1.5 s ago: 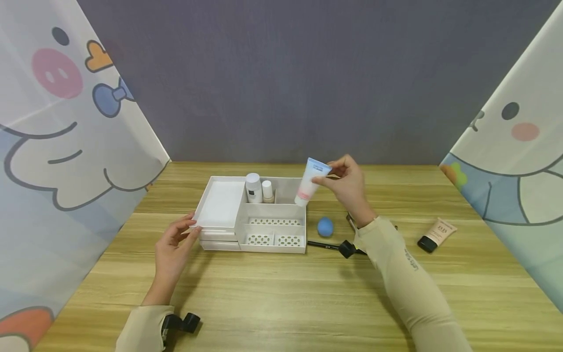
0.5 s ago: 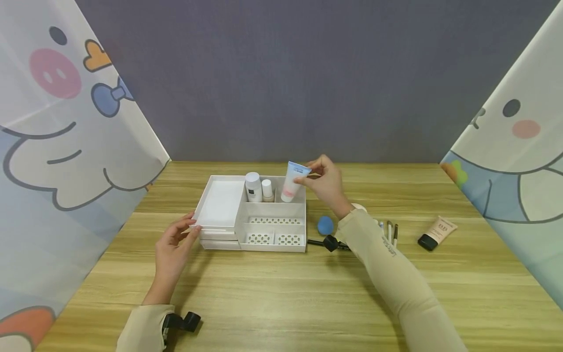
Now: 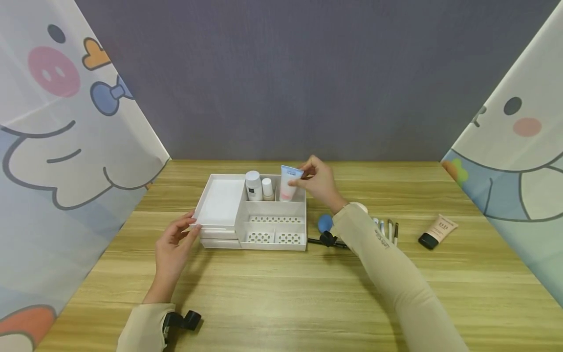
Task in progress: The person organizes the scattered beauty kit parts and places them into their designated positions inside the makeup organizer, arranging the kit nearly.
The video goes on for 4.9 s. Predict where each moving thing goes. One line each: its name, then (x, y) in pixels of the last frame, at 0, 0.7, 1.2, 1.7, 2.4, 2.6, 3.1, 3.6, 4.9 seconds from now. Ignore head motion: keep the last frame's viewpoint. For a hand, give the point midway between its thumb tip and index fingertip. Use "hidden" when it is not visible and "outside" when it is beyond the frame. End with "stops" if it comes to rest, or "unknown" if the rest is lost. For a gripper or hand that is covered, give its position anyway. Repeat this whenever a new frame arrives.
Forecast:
right hand: (296, 178) (288, 185) (287, 189) (290, 187) (301, 182) (309, 182) (332, 183) (357, 187) (426, 208)

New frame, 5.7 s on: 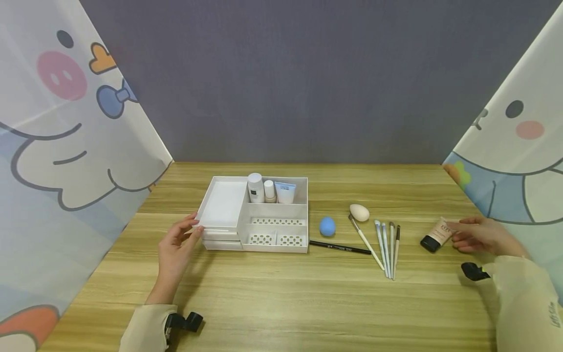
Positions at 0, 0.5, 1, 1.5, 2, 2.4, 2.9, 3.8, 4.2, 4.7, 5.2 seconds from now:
beige BB cream tube with black cap: (439, 235) (436, 234) (435, 229) (434, 221) (428, 211) (417, 204) (399, 199) (368, 197) (355, 196) (339, 197) (327, 194)
right hand: (461, 229) (452, 229) (450, 223) (449, 211) (446, 199) (435, 191) (415, 185) (382, 185) (368, 184) (352, 187) (341, 186)

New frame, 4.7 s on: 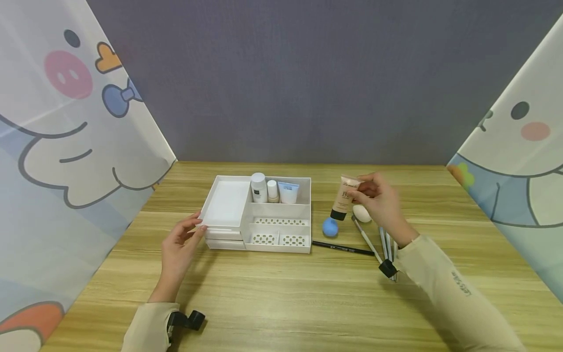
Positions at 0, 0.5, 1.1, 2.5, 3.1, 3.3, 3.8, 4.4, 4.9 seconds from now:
beige BB cream tube with black cap: (344, 198) (332, 195) (322, 187) (305, 188) (304, 190) (303, 191) (303, 192) stops
right hand: (356, 188) (344, 187) (334, 182) (312, 185) (309, 186) (308, 185) (310, 187) stops

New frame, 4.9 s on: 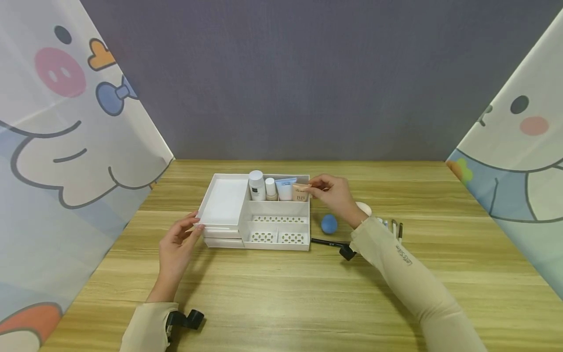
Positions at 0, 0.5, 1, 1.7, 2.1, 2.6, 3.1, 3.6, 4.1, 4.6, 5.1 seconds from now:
black makeup pencil: (337, 244) (337, 244) (337, 244) (337, 244) (337, 244) (342, 246) (342, 244) (343, 241) (340, 229) (327, 216) (309, 212)
right hand: (307, 188) (321, 190) (332, 204) (344, 229) (350, 246) (354, 253) (356, 253) (358, 249) (354, 239) (344, 225) (327, 218)

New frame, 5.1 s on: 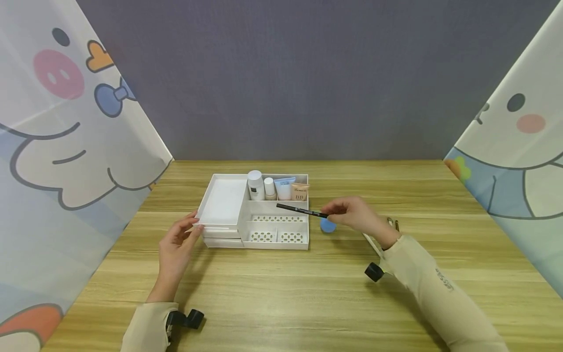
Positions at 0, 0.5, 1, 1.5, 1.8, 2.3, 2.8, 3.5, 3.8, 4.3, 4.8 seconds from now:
black makeup pencil: (307, 211) (293, 211) (285, 214) (279, 215) (279, 216) hidden hidden hidden hidden hidden hidden
right hand: (326, 218) (309, 213) (298, 213) (289, 214) (289, 214) (286, 216) (286, 214) (308, 206) (319, 206) (329, 217) (329, 224)

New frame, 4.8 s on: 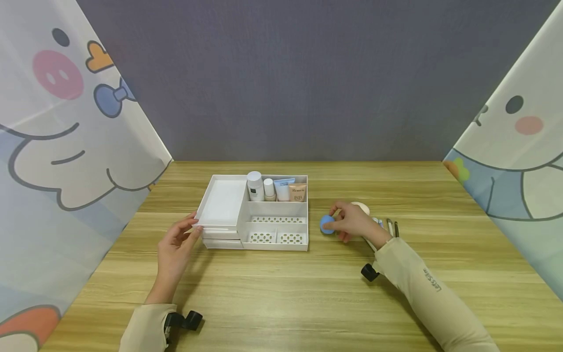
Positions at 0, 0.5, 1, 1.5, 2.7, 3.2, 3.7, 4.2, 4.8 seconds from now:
blue makeup sponge: (327, 225) (328, 225) (326, 220) (321, 213) (278, 219) (265, 228) (261, 234) stops
right hand: (328, 225) (330, 227) (330, 223) (326, 216) (281, 224) (266, 233) (261, 238) (262, 239) (280, 223)

